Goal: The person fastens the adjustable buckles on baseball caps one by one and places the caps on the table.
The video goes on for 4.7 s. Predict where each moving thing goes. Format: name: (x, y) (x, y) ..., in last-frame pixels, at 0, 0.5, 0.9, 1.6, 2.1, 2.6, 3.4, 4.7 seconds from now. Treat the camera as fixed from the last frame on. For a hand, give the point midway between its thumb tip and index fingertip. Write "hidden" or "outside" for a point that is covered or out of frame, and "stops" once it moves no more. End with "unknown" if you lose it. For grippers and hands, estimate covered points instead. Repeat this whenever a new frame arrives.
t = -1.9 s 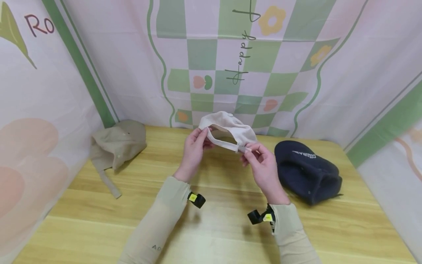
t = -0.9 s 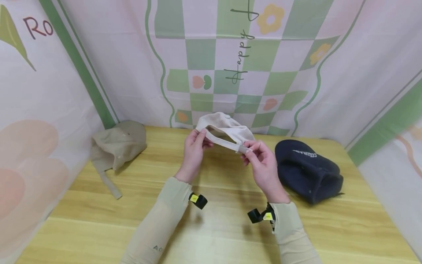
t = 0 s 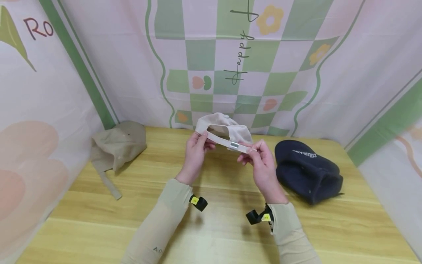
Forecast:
left hand: (217, 133) (219, 134) (222, 135) (224, 134) stops
right hand: (259, 151) (256, 152) (247, 152) (247, 152) (251, 152) (255, 152) (255, 153) (240, 157)

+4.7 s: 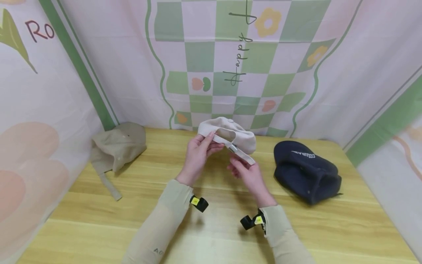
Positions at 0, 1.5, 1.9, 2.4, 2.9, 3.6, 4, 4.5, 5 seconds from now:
white baseball cap: (228, 133) (228, 132) (227, 131) (227, 131) (227, 131) (228, 131) (229, 133) (228, 140) (227, 146)
left hand: (225, 133) (226, 137) (225, 137) (226, 137) (227, 138) (214, 131) (211, 130) (214, 135) (214, 138)
right hand: (239, 158) (244, 148) (244, 149) (244, 149) (246, 148) (251, 146) (252, 147) (260, 143) (263, 143)

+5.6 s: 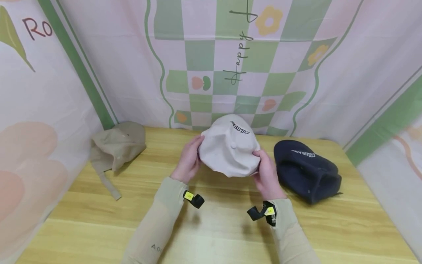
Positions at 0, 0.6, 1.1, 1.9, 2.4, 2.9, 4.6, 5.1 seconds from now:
white baseball cap: (229, 147) (234, 144) (238, 146) (242, 149) (244, 153) (244, 161) (251, 167) (258, 166)
navy baseball cap: (308, 171) (308, 171) (308, 171) (308, 171) (308, 171) (308, 171) (312, 170) (317, 170)
left hand: (215, 135) (218, 139) (224, 143) (227, 142) (231, 145) (234, 148) (238, 160) (244, 161)
right hand: (260, 150) (267, 143) (272, 142) (280, 142) (281, 141) (281, 146) (286, 158) (296, 157)

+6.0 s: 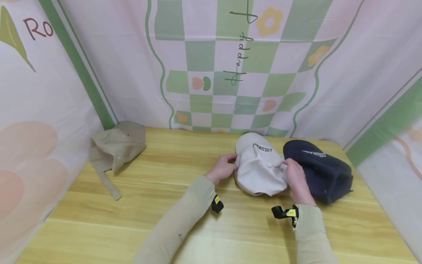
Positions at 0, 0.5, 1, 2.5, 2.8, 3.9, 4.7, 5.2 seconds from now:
left hand: (246, 161) (246, 159) (240, 152) (202, 128) (191, 124) (156, 102) (117, 103) (103, 114)
right hand: (296, 160) (297, 155) (296, 146) (266, 143) (259, 143) (238, 126) (210, 125) (194, 130)

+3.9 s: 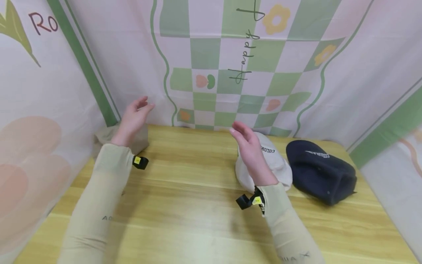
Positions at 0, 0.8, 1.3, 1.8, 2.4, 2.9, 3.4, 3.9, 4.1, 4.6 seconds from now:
khaki baseball cap: (129, 144) (129, 144) (129, 144) (124, 142) (138, 153) (139, 155) (143, 154) (150, 154) (154, 154) (159, 149)
left hand: (159, 99) (121, 99) (106, 111) (108, 127) (133, 141) (131, 146) (130, 148) (141, 148) (144, 147) (154, 143)
right hand: (242, 125) (214, 124) (197, 129) (186, 141) (187, 149) (183, 153) (184, 148) (184, 146) (180, 149) (185, 149)

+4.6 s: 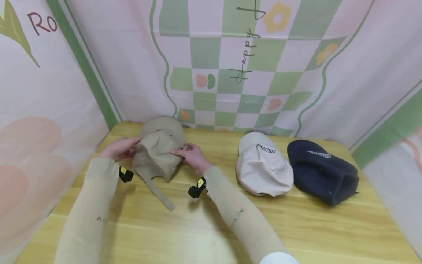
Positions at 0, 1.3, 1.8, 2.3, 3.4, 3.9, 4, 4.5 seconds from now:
khaki baseball cap: (159, 149) (171, 134) (180, 133) (189, 133) (210, 137) (213, 137) (214, 137) (217, 139)
left hand: (154, 143) (163, 119) (169, 124) (177, 133) (195, 148) (200, 145) (201, 145) (200, 150)
right hand: (185, 149) (200, 133) (212, 129) (223, 128) (245, 133) (247, 138) (247, 138) (250, 140)

